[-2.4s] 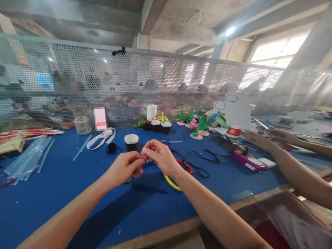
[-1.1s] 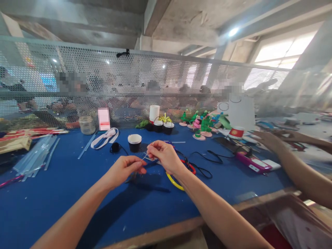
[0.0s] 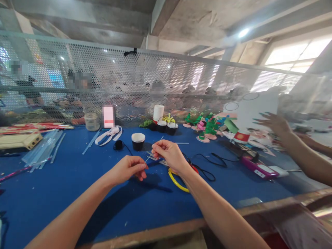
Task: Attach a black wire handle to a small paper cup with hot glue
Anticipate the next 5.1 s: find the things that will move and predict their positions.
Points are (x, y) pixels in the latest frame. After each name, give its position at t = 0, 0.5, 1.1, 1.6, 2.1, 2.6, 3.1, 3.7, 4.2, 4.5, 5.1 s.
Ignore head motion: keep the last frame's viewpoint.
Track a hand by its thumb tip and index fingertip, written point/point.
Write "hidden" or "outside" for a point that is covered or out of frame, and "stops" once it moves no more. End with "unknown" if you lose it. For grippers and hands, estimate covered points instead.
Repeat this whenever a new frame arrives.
right hand: (151, 145)/(153, 148) (145, 154)/(146, 156) (147, 151)/(149, 153) (145, 152)/(148, 155) (145, 153)/(146, 156) (147, 151)/(146, 151) (147, 150)/(148, 153) (150, 146)/(149, 149) (155, 142)/(152, 145) (156, 141)/(153, 143) (144, 155)/(145, 156)

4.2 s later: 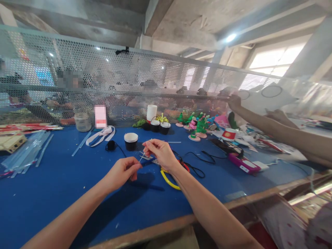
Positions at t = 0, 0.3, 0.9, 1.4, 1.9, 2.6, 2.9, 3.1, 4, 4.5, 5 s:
thin metal wire: (143, 156) (143, 153) (140, 152) (137, 149) (137, 156) (141, 153) (137, 159) (139, 158) (147, 149) stops
left hand: (144, 164)/(141, 169) (139, 163)/(139, 168) (140, 163)/(136, 170) (135, 160)/(133, 167) (136, 158)/(136, 161) (135, 159)/(129, 161) (133, 162)/(130, 160) (135, 164)/(135, 161) (117, 148)/(113, 157) (134, 159)/(133, 164) (134, 161)/(132, 167)
right hand: (146, 142)/(144, 146) (147, 141)/(144, 143) (135, 155)/(136, 156) (135, 156)/(133, 151) (133, 159)/(140, 161) (132, 160)/(139, 158) (134, 158)/(140, 155) (134, 159)/(139, 156) (146, 145)/(135, 147) (138, 151)/(131, 153) (134, 154)/(136, 158)

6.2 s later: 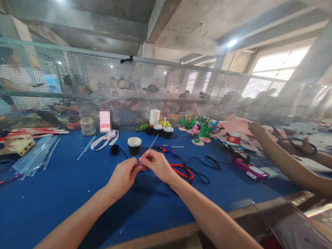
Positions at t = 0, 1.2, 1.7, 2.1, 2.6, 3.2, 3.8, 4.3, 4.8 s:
thin metal wire: (148, 151) (146, 154) (142, 161) (143, 161) (145, 159) (146, 154) stops
right hand: (140, 159)/(143, 160) (139, 158)/(143, 161) (144, 152)/(145, 157) (145, 151)/(143, 155) (150, 146)/(148, 148) (141, 156)/(143, 158) (143, 155)/(142, 157) (143, 154)/(143, 157) (141, 158)/(142, 160)

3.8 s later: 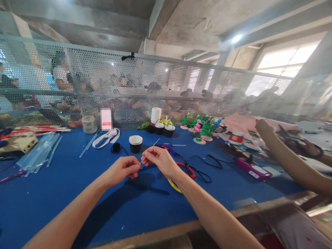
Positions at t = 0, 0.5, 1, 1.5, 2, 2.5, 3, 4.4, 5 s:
thin metal wire: (148, 151) (149, 151) (148, 152) (148, 154) (147, 157) (143, 160) (142, 157) (139, 156) (142, 153)
blue-handled pliers: (139, 181) (139, 181) (139, 181) (139, 181) (139, 181) (139, 181) (139, 181) (139, 181) (129, 154)
left hand: (142, 166)/(140, 170) (143, 167)/(141, 170) (145, 167)/(141, 170) (144, 168)/(141, 172) (145, 167)/(144, 166) (143, 164)/(142, 166) (141, 161)/(142, 164) (130, 160)/(126, 166) (118, 142)/(117, 151)
right hand: (145, 153)/(144, 156) (145, 153)/(144, 155) (142, 156)/(143, 158) (144, 154)/(145, 155) (144, 152)/(144, 154) (143, 154)/(143, 157) (142, 153)/(142, 158) (148, 169)/(145, 167) (145, 154)/(142, 154)

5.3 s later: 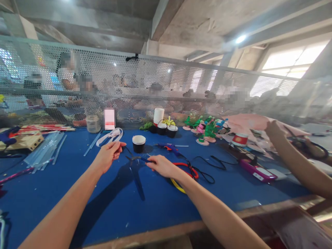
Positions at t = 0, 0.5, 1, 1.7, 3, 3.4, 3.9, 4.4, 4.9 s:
thin metal wire: (147, 156) (150, 157) (150, 156) (143, 158) (136, 165) (133, 164) (131, 162) stops
blue hot glue gun: (170, 147) (170, 147) (170, 147) (170, 147) (168, 134) (162, 140) (160, 146) stops
blue-handled pliers: (135, 165) (136, 171) (135, 176) (135, 185) stops
left hand: (124, 142)/(125, 146) (118, 137)/(116, 140) (125, 147)/(128, 147) (145, 161)/(146, 164) (144, 157)/(142, 159) (140, 154)/(138, 155) stops
right hand: (148, 164)/(148, 169) (148, 168)/(151, 174) (146, 171)/(142, 168) (143, 152)/(142, 153) (172, 142)/(174, 137) (157, 148)/(156, 147) (155, 152)/(156, 157) stops

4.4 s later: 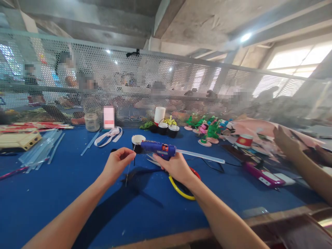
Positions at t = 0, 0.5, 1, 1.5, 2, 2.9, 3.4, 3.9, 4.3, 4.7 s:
thin metal wire: (130, 163) (130, 164) (130, 165) (130, 165) (129, 165) (128, 165) (123, 160) (123, 161) (124, 161) (129, 164)
blue hot glue gun: (159, 148) (159, 148) (157, 150) (160, 148) (160, 148) (162, 143) (167, 136) (164, 144) (166, 145) (168, 148)
left hand: (137, 154)/(134, 156) (137, 154)/(135, 156) (137, 154)/(135, 156) (137, 154)/(135, 157) (136, 154)/(136, 155) (135, 153)/(135, 155) (128, 150)/(129, 151) (129, 150)/(129, 151) (129, 150)/(129, 152) (134, 153)/(133, 155)
right hand: (154, 155)/(156, 159) (154, 155)/(156, 159) (153, 156)/(154, 159) (155, 154)/(156, 159) (155, 154)/(159, 161) (158, 151)/(159, 153) (167, 138)/(169, 145) (165, 143)/(169, 147) (154, 136)/(155, 129) (133, 153)/(133, 152)

